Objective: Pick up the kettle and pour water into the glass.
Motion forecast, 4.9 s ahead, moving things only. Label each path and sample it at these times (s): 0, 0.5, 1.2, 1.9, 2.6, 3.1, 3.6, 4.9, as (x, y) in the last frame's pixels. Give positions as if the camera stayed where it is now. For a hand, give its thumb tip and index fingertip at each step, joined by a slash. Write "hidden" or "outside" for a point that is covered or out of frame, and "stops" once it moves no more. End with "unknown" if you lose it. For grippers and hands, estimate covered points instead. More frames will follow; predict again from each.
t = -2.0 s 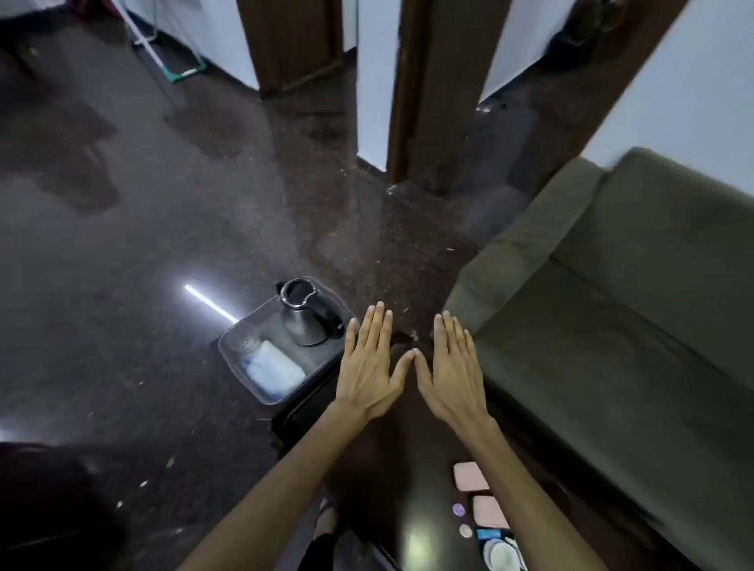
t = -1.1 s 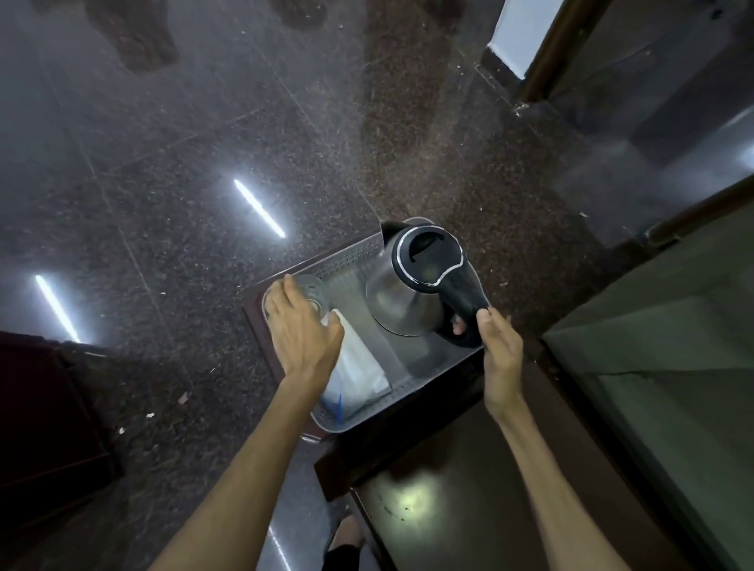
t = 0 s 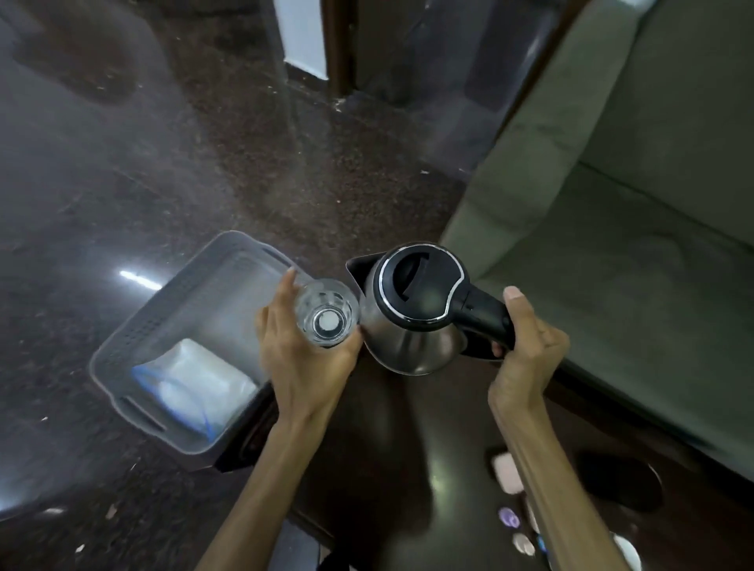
steel kettle with black lid and handle: (417, 308) (679, 451) outside (742, 486) (733, 474) (728, 478) (729, 480) (751, 505)
clear drinking glass: (326, 313) (544, 406) (603, 442) (591, 427) (584, 430) (579, 434) (576, 437) (583, 439)
left hand: (356, 325)/(288, 272) (556, 425)/(521, 358) (615, 468)/(592, 398) (603, 450)/(582, 389) (592, 452)/(575, 393) (590, 457)/(570, 397) (585, 459)/(562, 397) (589, 467)/(566, 407)
right hand: (505, 292)/(501, 349) outside outside outside (728, 418)/outside (713, 423)/outside (715, 428)/outside outside

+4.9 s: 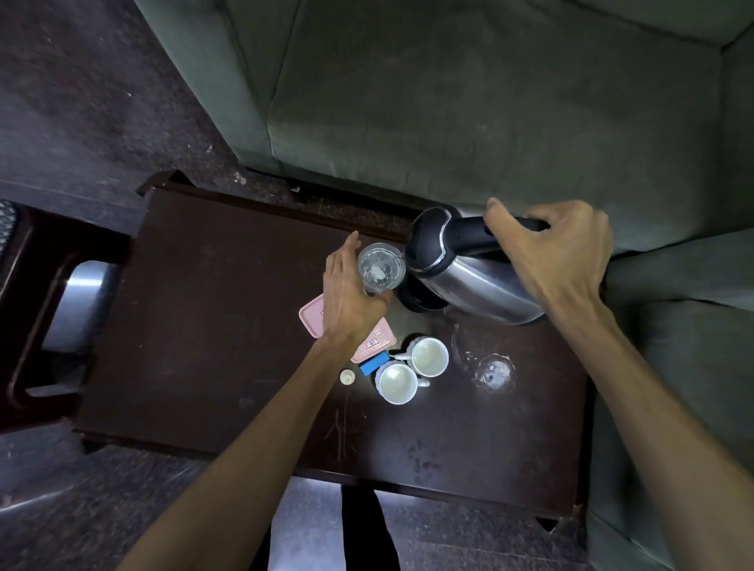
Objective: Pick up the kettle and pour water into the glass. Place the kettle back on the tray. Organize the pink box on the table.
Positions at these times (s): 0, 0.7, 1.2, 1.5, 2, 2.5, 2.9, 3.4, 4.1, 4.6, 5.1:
steel kettle with black lid and handle: (474, 266) (389, 257) (140, 214) outside outside outside outside outside stops
left hand: (389, 294)/(354, 239) (282, 254)/(298, 238) outside outside outside outside outside (30, 283)/(26, 267) (275, 313)/(279, 307) (309, 332)/(315, 323) (317, 335)/(324, 328)
right hand: (495, 200)/(537, 254) (446, 197)/(443, 275) outside outside outside outside outside (87, 249)/(78, 247) (301, 305)/(300, 301) (351, 323)/(352, 323) (364, 329)/(364, 323)

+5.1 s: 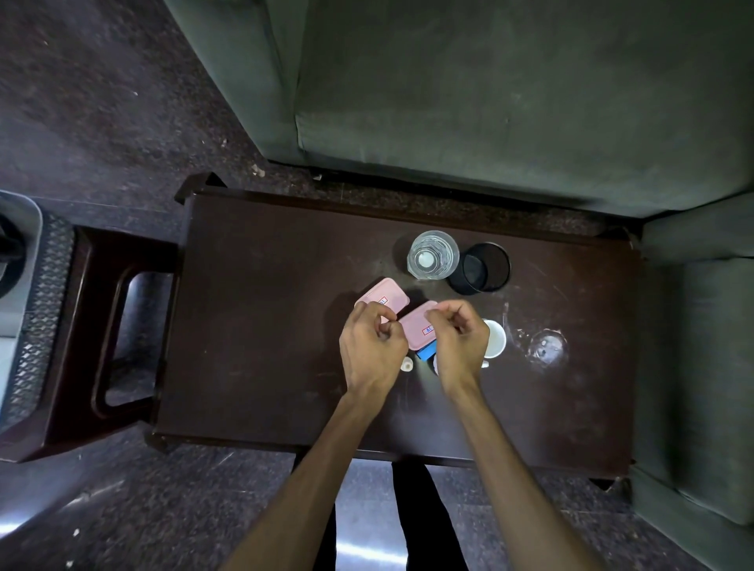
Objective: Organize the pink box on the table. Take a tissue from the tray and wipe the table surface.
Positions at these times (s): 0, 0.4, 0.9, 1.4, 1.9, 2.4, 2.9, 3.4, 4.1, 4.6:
blue-zip plastic bag of tissues: (6, 367) (6, 367) (6, 367) (6, 367) (36, 346) (56, 294) (240, 301) (310, 327) stops
left hand: (385, 329)/(391, 322) (389, 338)/(393, 329) (375, 340)/(379, 334) (191, 337)/(196, 332) outside outside (146, 327)/(142, 325) (308, 346)/(304, 345) (309, 342)/(305, 339) (308, 342)/(304, 337)
right hand: (430, 319)/(434, 314) (444, 326)/(446, 324) (434, 337)/(436, 335) (215, 335)/(206, 334) outside outside (220, 336)/(221, 343) (323, 343)/(321, 330) (320, 341)/(314, 336) (322, 339)/(319, 332)

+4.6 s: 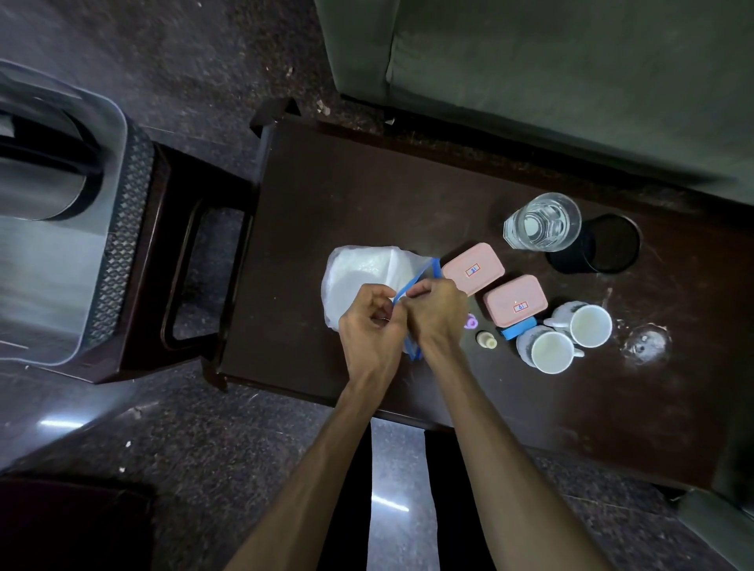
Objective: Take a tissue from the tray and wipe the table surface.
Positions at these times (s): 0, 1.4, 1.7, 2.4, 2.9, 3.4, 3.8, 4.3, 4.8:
blue-zip plastic bag of tissues: (377, 287) (407, 300) (403, 301) (394, 304) stops
white tissue: hidden (459, 307) (456, 307) (448, 336) (493, 332) (687, 276) (619, 233) (603, 244) (608, 244)
left hand: (398, 304)/(395, 298) (389, 294)/(374, 276) (390, 294)/(376, 277) (384, 295)/(374, 281) (418, 295)/(408, 280) (589, 302)/(603, 285) (559, 316)/(567, 304) (542, 316)/(551, 304) (496, 334)/(504, 325)
right hand: (405, 302)/(403, 294) (441, 309)/(446, 299) (452, 314)/(443, 312) (453, 330)/(438, 330) (485, 328)/(505, 316) (717, 294)/(691, 256) (613, 248)/(632, 216) (614, 259)/(610, 239) (568, 322)/(561, 318)

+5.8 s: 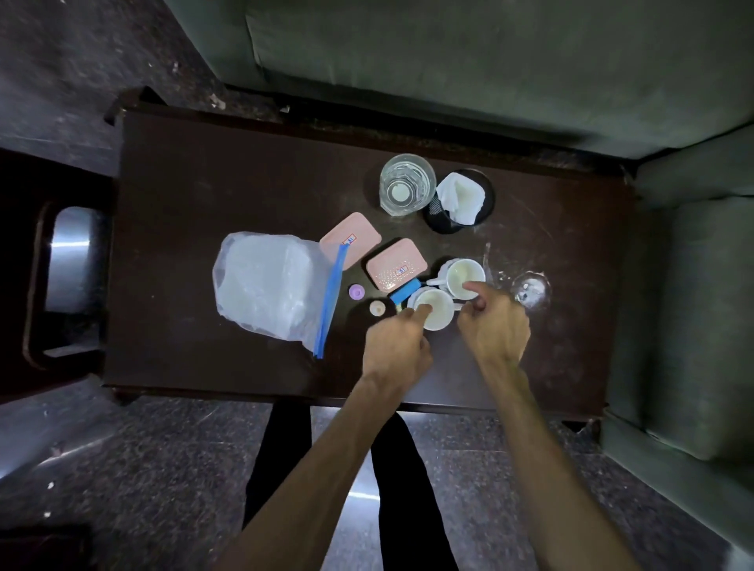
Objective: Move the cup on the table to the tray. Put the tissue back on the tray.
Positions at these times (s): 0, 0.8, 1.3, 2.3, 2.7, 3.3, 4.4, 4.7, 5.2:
blue-zip plastic bag of tissues: (278, 290) (278, 290) (278, 290) (278, 290) (278, 290) (275, 290) outside outside outside
white cup: (432, 308) (388, 296) (49, 259) outside outside stops
white cup: (463, 278) (427, 254) (26, 180) outside stops
left hand: (422, 331)/(426, 305) (383, 323)/(386, 327) (42, 287)/(38, 285) outside (75, 278)/(79, 274) (277, 276)/(283, 239) outside outside outside
right hand: (474, 307)/(465, 284) (444, 289)/(426, 274) (71, 215)/(54, 207) outside (157, 250)/(143, 245) (264, 349)/(270, 366) outside outside outside

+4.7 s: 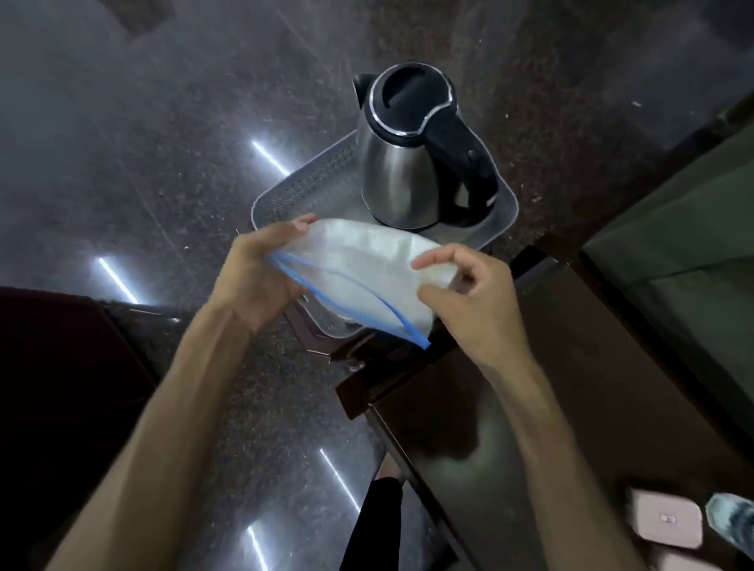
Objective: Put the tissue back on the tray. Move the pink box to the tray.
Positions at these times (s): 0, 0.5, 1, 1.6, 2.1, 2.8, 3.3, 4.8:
blue-zip plastic bag of tissues: (363, 277) (328, 232) (337, 224) (333, 238) (337, 240) (306, 232) stops
pink box: (666, 519) (666, 519) (666, 519) (666, 519) (666, 519) (666, 519) (666, 519) (418, 261)
pink box: (677, 563) (677, 563) (677, 563) (677, 563) (677, 563) (677, 563) (677, 563) (466, 301)
left hand: (300, 229)/(319, 223) (286, 216)/(290, 198) (335, 239)/(328, 224) (339, 282)/(316, 225) (340, 280)/(325, 219) (551, 401)/(562, 392) outside (429, 296)/(411, 244)
right hand: (423, 295)/(412, 270) (361, 244)/(363, 228) (337, 242)/(353, 225) (345, 260)/(360, 270) (370, 241)/(371, 266) (583, 389)/(561, 375) outside (435, 323)/(507, 272)

